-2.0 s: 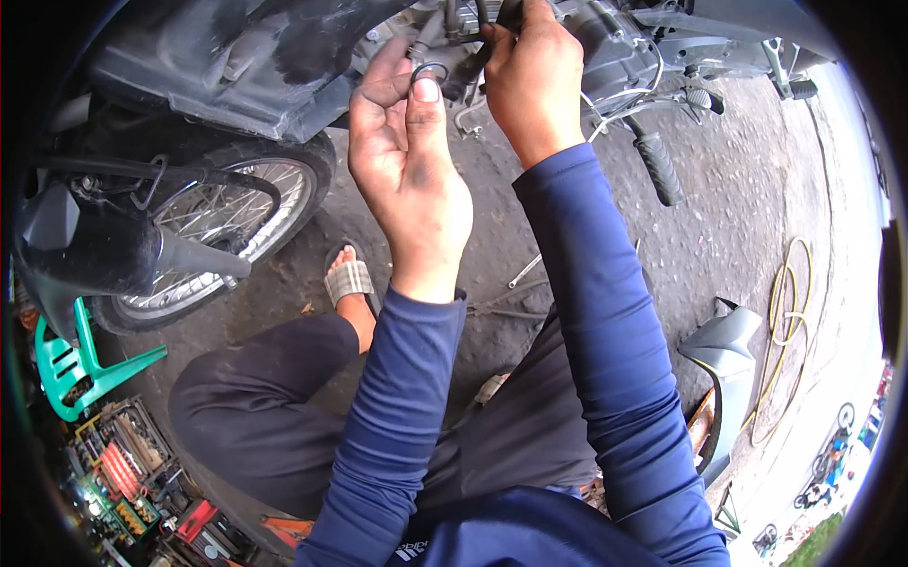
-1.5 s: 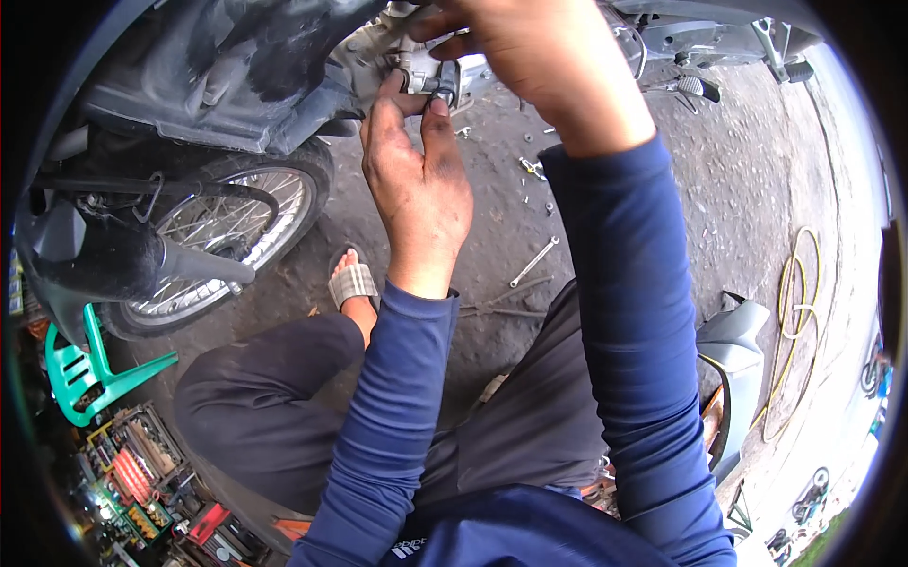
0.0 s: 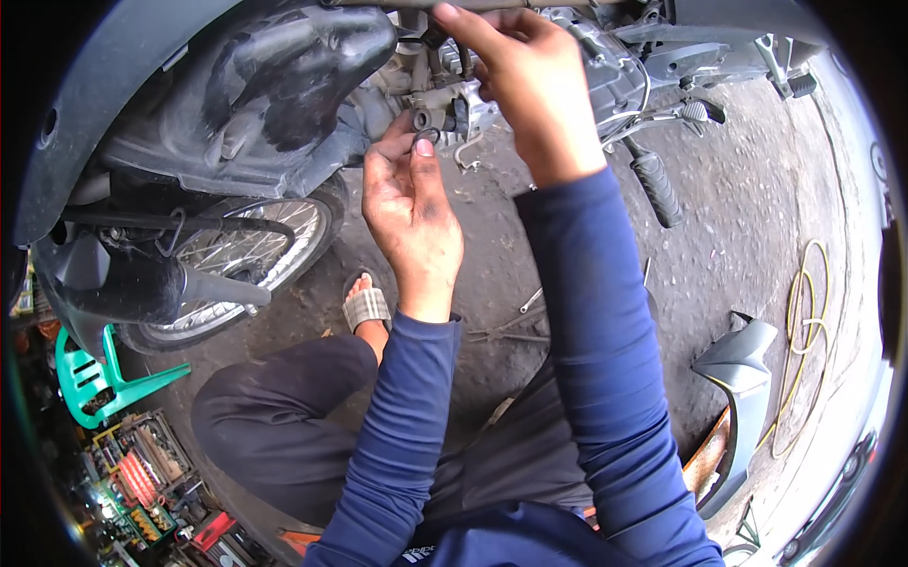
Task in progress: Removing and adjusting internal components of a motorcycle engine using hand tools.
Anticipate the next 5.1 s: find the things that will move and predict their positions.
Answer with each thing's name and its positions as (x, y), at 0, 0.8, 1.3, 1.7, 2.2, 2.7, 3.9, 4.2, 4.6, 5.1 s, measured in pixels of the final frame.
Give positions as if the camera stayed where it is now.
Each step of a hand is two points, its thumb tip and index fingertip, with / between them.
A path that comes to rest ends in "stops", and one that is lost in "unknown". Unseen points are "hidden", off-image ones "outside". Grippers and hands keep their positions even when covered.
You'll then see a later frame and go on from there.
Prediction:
metal intake pipe with black fuel injector: (441, 112) (432, 118) (420, 112) (383, 104) hidden hidden (358, 85) (360, 82) (357, 94) (354, 110)
left hand: (423, 140)/(416, 128) (411, 145)/(411, 120) (432, 142)/(397, 107) (411, 149)/(375, 103) (382, 170)/(374, 111) (320, 226)/(347, 94) (298, 204)/(239, 214) (320, 188)/(236, 204) (364, 138)/(183, 192) (332, 143)/(184, 208)
right hand: (461, 26)/(481, 43) (451, 136)/(456, 106) (442, 137)/(420, 90) (410, 138)/(391, 84) (378, 120)/(375, 72) (363, 90)/(367, 57) (360, 112)/(357, 77) (356, 114)/(368, 67) (353, 120)/(368, 76) (369, 120)/(384, 98)

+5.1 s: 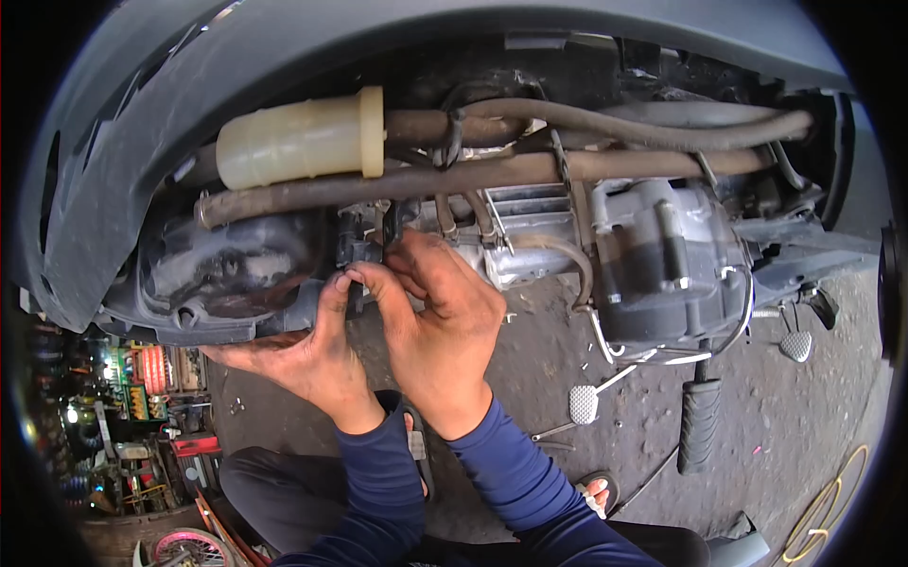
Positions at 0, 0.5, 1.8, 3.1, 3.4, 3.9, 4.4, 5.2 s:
metal intake pipe with black fuel injector: (360, 244) (352, 242) (367, 238) (347, 238) (348, 230) (363, 209) (360, 194) (351, 191)
left hand: (338, 269)/(192, 301) (340, 273)/(195, 305) (343, 253)/(206, 290) (359, 240)/(275, 260) (358, 244)/(281, 260) (355, 240)/(263, 253) (353, 238)/(277, 247) (354, 234)/(277, 257)
right hand: (369, 265)/(389, 244) (378, 268)/(381, 249) (389, 250)/(398, 234) (378, 254)/(389, 222) (385, 251)/(397, 221) (433, 202)/(440, 182) (413, 236)/(437, 235) (592, 364)/(602, 363)

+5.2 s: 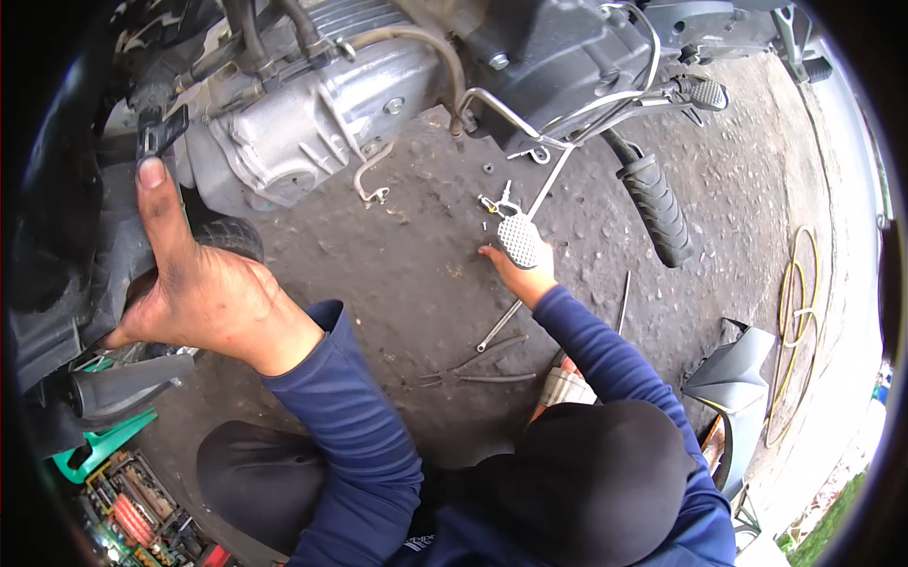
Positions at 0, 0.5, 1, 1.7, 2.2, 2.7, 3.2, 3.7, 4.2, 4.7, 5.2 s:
long black-handled screwdriver: (623, 315) (623, 315) (623, 315) (623, 315) (623, 315) (623, 315) (620, 328) (636, 318) (705, 329) (707, 341) (704, 354)
left hand: (160, 162)/(100, 262) (159, 165)/(95, 271) (151, 167)/(89, 277) (156, 172)/(92, 280) (155, 175)/(90, 284) (156, 174)/(88, 280) (158, 166)/(88, 270) (158, 158)/(85, 261) (154, 168)/(85, 269) stops
right hand: (494, 249)/(504, 244) (529, 255)/(530, 252) (630, 323)/(631, 319) (620, 329)/(621, 329) (622, 325)/(622, 327) (634, 330)/(633, 322) (607, 334)/(610, 328) (619, 311)/(621, 310) (710, 294)/(715, 286) (721, 316)/(715, 303) (714, 339)/(714, 327)

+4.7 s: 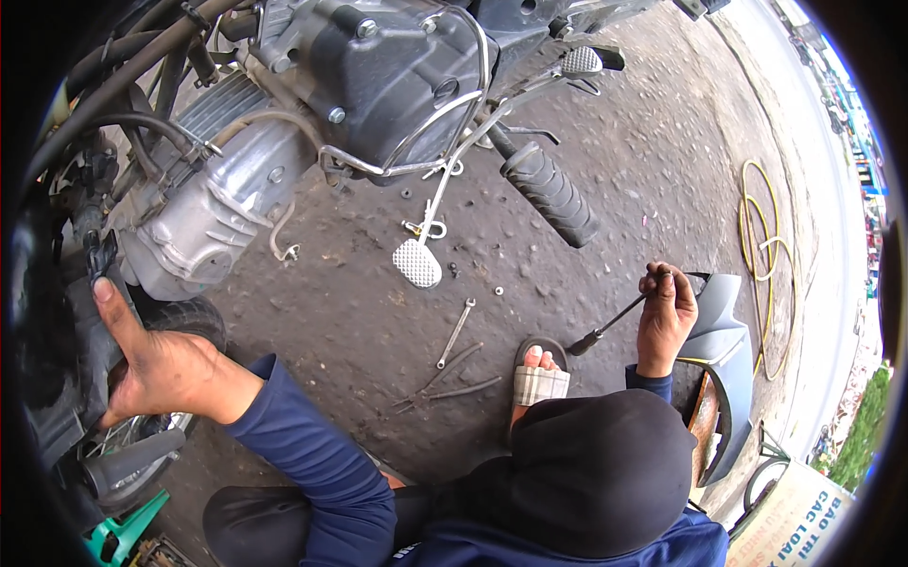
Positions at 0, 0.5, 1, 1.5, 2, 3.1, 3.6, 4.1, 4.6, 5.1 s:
long black-handled screwdriver: (620, 315) (618, 326) (619, 336) (617, 325) (631, 298) (249, 332) (265, 334) (256, 335) (253, 333) (229, 373)
small metal screw: hidden (665, 292) (671, 313) (667, 292) (685, 194) (101, 200) hidden hidden hidden hidden
right hand: (668, 275)/(659, 265) (667, 300)/(665, 288) (652, 326)/(656, 311) (605, 335)/(606, 325) (613, 330)/(609, 316) (300, 382)/(314, 377) (302, 355)/(310, 355) (289, 356)/(297, 356) (282, 351)/(293, 355) (236, 382)/(253, 395)

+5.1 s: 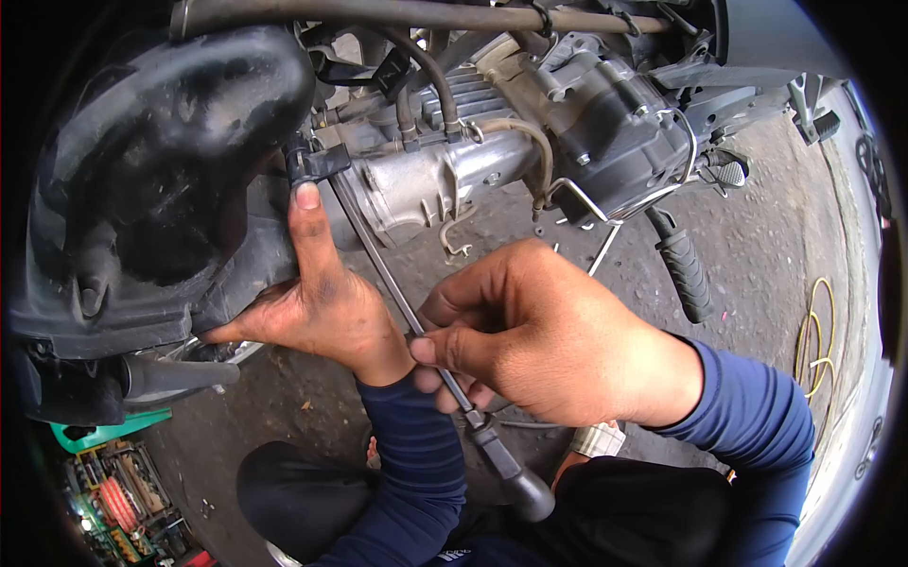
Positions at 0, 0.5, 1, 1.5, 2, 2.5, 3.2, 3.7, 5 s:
long black-handled screwdriver: (421, 336) (394, 368) (405, 389) (393, 390) (405, 405) (401, 391) (402, 394) (378, 409) (383, 401)
metal intake pipe with black fuel injector: (301, 155) (309, 146) (308, 139) (311, 153) (317, 137) (308, 151) (308, 151) (316, 147) (317, 143)
left hand: (303, 180)/(191, 246) (293, 248)/(231, 272) (311, 290)/(289, 293) (285, 233)/(315, 273) (278, 223)/(315, 298) (282, 228)/(302, 271) (279, 226)/(299, 273) (274, 237)/(303, 291) (274, 230)/(303, 280)
right hand: (421, 347)/(425, 364) (364, 326)/(353, 357) (372, 293)/(363, 347) (357, 292)/(351, 353) (353, 275)/(344, 330) (350, 269)/(344, 320) (345, 254)/(342, 309) (329, 242)/(314, 291) (331, 229)/(314, 281)

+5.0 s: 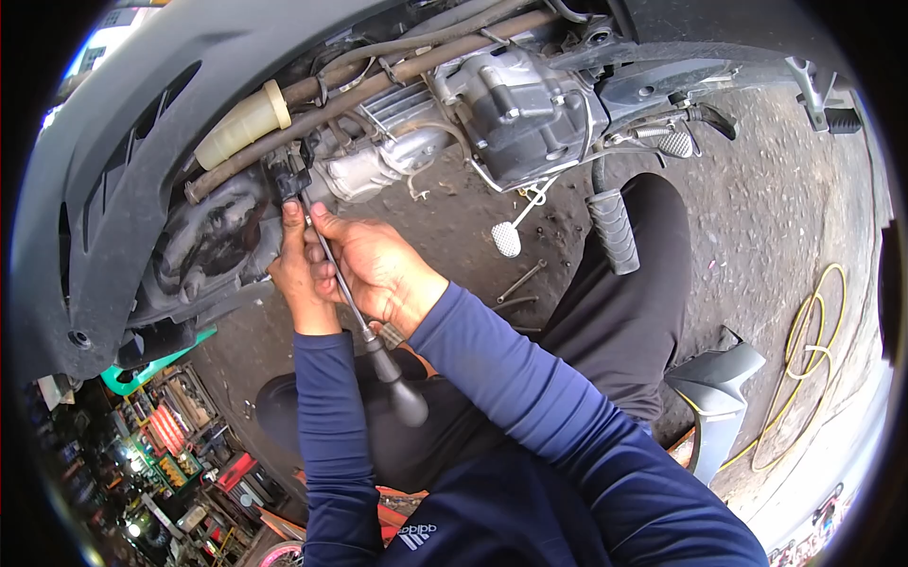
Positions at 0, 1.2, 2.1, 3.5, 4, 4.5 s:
long black-handled screwdriver: (355, 308) (363, 300) (592, 304) (414, 279) (380, 290) (364, 295)
small metal screw: hidden hidden hidden (324, 212) (276, 193) hidden
left hand: (282, 200)/(307, 229) (292, 200)/(310, 202) (522, 205)/(516, 202) (314, 227)/(340, 208) (303, 222)/(332, 201) (297, 214)/(328, 192)
right hand: (318, 200)/(310, 236) (324, 195)/(312, 230) (601, 300)/(599, 292) (486, 346)/(486, 336) (419, 343)/(429, 348) (362, 320)/(377, 335)

